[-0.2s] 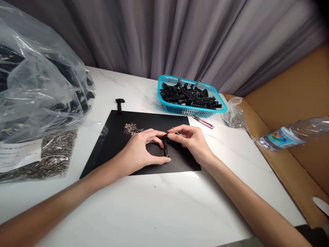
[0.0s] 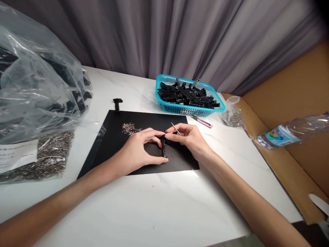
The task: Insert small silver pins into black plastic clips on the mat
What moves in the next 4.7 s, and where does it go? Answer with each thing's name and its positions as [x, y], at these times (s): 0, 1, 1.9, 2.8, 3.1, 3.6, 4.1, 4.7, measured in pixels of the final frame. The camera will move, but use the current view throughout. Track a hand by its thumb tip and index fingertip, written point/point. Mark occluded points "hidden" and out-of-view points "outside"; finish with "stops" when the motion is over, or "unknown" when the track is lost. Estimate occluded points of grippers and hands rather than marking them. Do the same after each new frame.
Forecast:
black plastic clip: [163, 147] [163, 147] [163, 147] [156, 139] [157, 143] stops
thin silver metal rod: [176, 129] [171, 135] hidden hidden hidden hidden hidden hidden
left hand: [169, 161]/[168, 138] [166, 162]/[165, 137] [168, 162]/[166, 135] [160, 155]/[158, 130] [162, 162]/[159, 131] [164, 163]/[160, 133] [164, 162]/[161, 133] [164, 157]/[158, 133]
right hand: [164, 136]/[168, 133] [176, 127]/[171, 134] [170, 133]/[165, 138] [154, 144]/[157, 138] [155, 145]/[159, 149] [159, 140]/[163, 156] [160, 140]/[163, 155] [177, 129]/[171, 140]

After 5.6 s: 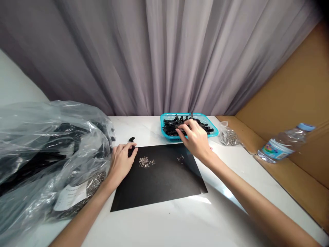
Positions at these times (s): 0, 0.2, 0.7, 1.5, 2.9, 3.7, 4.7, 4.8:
black plastic clip: [131, 145] [132, 145] [151, 147] [166, 170] [167, 173] [174, 173] [176, 175] [176, 175]
thin silver metal rod: hidden hidden hidden [186, 171] [180, 164] hidden [181, 168] [182, 168]
left hand: [137, 148]/[137, 146] [133, 146]/[135, 146] [155, 153]/[148, 139] [172, 173]/[167, 164] [179, 191]/[175, 160] [182, 190]/[176, 165] stops
right hand: [178, 131]/[178, 131] [180, 156]/[177, 158] [186, 171]/[183, 171] [183, 167]/[181, 167] [178, 164]/[177, 165] [180, 163]/[176, 166] [178, 165]/[174, 166] [177, 165]/[175, 165]

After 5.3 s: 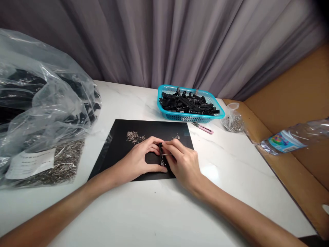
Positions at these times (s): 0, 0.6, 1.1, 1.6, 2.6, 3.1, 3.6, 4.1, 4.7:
thin silver metal rod: [166, 155] [166, 158] [168, 158] [178, 143] hidden hidden hidden hidden [188, 141]
right hand: [167, 148]/[163, 148] [167, 151]/[161, 153] [167, 150]/[160, 149] [178, 135]/[172, 146] [168, 142]/[163, 146] [169, 142]/[163, 146] [169, 141]/[164, 147] [170, 144]/[165, 149] [178, 140]/[171, 147]

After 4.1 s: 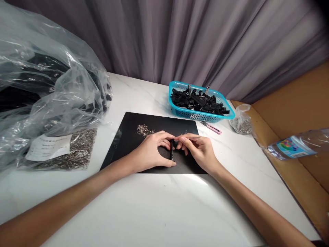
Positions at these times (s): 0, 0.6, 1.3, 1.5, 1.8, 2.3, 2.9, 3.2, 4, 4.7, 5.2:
thin silver metal rod: hidden [200, 136] [177, 140] [176, 140] hidden hidden hidden hidden hidden [180, 158] [180, 158]
left hand: [177, 165]/[178, 142] [175, 162]/[177, 139] [169, 156]/[174, 136] [168, 156]/[174, 137] [169, 157]/[174, 137] [172, 155]/[173, 136] [177, 160]/[173, 139] [176, 158]/[173, 138] [173, 141]/[174, 142] [174, 139]/[173, 142] [179, 163]/[172, 137]
right hand: [181, 138]/[175, 143] [190, 134]/[181, 141] [179, 144]/[177, 127] [177, 144]/[173, 134] [176, 143]/[172, 136] [177, 148]/[169, 142] [181, 144]/[175, 140] [179, 144]/[174, 140] [178, 145]/[173, 141] [177, 141]/[175, 143] [178, 137]/[178, 141]

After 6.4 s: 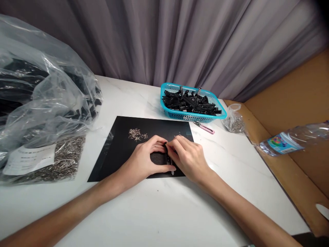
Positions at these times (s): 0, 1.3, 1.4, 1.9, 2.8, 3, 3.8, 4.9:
black plastic clip: [168, 156] [168, 155] [168, 156] [167, 155] [168, 154] [167, 155] [154, 130] [147, 139]
thin silver metal rod: [172, 164] [172, 164] [172, 164] [172, 164] [174, 140] [173, 140] hidden hidden
left hand: [176, 171]/[169, 147] [175, 171]/[170, 147] [175, 170]/[171, 147] [174, 170]/[170, 146] [175, 170]/[168, 146] [175, 170]/[167, 146] [163, 143]/[153, 124] [155, 151]/[154, 129]
right hand: [170, 144]/[170, 150] [169, 145]/[171, 146] [169, 145]/[172, 145] [170, 156]/[173, 143] [181, 133]/[179, 138] [181, 134]/[179, 139] [183, 134]/[178, 140] [161, 144]/[158, 144]

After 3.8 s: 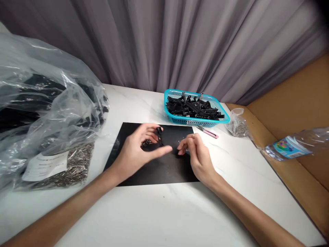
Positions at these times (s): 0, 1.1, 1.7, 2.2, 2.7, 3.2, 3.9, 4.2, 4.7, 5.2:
black plastic clip: [160, 136] [155, 144] [159, 149] [158, 149] [159, 150] [159, 149] [159, 148] [158, 147] [158, 147] [160, 149]
thin silver metal rod: hidden hidden hidden [171, 152] [172, 154] [169, 155] [167, 156] [166, 159] [168, 157] [169, 157]
left hand: [169, 149]/[159, 130] [161, 156]/[159, 134] [163, 158]/[162, 138] [164, 158]/[162, 137] [162, 157]/[163, 139] [162, 157]/[163, 139] [161, 155]/[163, 138] [161, 154]/[162, 138] [161, 153]/[162, 138] [162, 155]/[165, 141]
right hand: [188, 139]/[182, 145] [167, 149]/[164, 149] [169, 152]/[167, 152] [167, 157]/[168, 158] [165, 160]/[165, 155] [166, 157]/[162, 154] [161, 158]/[161, 149] [161, 160]/[159, 149] [161, 159]/[161, 148] [159, 161]/[166, 145]

